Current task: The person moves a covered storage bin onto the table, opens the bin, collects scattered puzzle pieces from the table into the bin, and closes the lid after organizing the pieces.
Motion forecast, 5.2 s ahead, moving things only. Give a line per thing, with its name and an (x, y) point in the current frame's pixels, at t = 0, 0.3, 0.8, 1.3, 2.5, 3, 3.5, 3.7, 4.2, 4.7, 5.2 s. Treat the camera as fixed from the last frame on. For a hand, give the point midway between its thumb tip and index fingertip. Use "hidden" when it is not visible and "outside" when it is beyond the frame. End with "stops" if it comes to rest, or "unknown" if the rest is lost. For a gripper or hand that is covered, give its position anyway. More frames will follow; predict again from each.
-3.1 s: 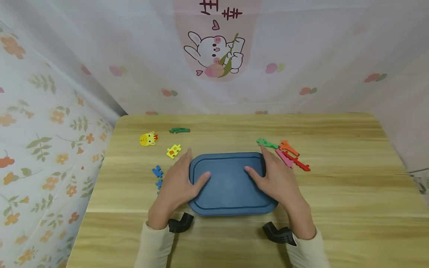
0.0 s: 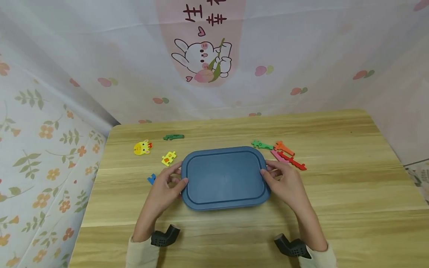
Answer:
blue bin lid: (226, 177) (225, 176) (225, 176) (225, 176) (229, 176) (226, 171) (230, 195) (230, 205) (230, 236) (228, 240) (224, 245)
left hand: (187, 172) (187, 171) (189, 172) (188, 173) (186, 172) (185, 167) (184, 189) (182, 197) (184, 226) (184, 232) (181, 235)
right hand: (266, 169) (265, 167) (264, 166) (266, 165) (271, 162) (272, 161) (277, 183) (277, 191) (275, 218) (271, 228) (266, 234)

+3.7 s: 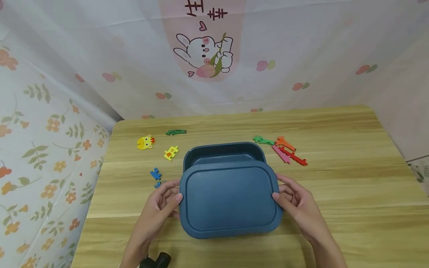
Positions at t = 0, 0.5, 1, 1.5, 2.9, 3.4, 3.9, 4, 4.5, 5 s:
blue bin lid: (231, 198) (230, 228) (228, 233) (225, 238) (226, 233) stops
left hand: (184, 190) (185, 218) (186, 224) (183, 227) (174, 184) (182, 165) (187, 164) (187, 164) stops
right hand: (277, 186) (275, 211) (271, 222) (266, 227) (283, 190) (281, 164) (276, 151) (276, 152) (280, 154) (281, 154)

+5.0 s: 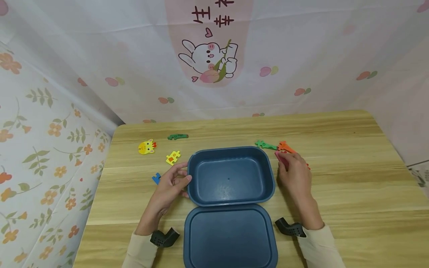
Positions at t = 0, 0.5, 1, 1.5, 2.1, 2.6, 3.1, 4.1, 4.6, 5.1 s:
pink puzzle piece: (282, 158) (283, 156) (286, 151) (281, 155) (267, 160) (259, 164) (252, 167) (243, 170) (240, 172) (240, 173)
right hand: (283, 159) (285, 155) (289, 149) (285, 149) (271, 154) (262, 158) (254, 163) (242, 170) (240, 173) (239, 174)

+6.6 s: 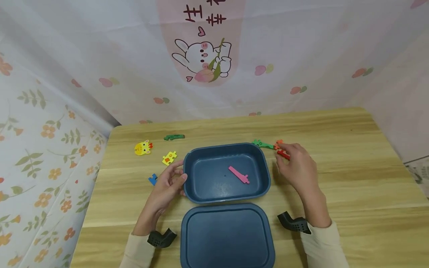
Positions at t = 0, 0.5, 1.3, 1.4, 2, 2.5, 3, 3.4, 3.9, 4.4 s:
red puzzle piece: (285, 156) (285, 157) (282, 157) (282, 156) (282, 147) (273, 150) (263, 152) (255, 155) (247, 160) (240, 161)
right hand: (281, 152) (289, 156) (289, 161) (290, 159) (287, 150) (278, 145) (268, 147) (260, 151) (251, 156) (243, 161)

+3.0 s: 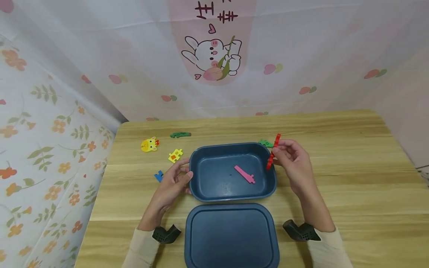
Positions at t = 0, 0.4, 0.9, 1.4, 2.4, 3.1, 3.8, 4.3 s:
red puzzle piece: (273, 152) (264, 155) (256, 160) (249, 161) (243, 163) (241, 164) (237, 165) (237, 162)
right hand: (276, 147) (268, 151) (258, 155) (250, 161) (243, 166) (242, 168) (242, 167) (246, 164)

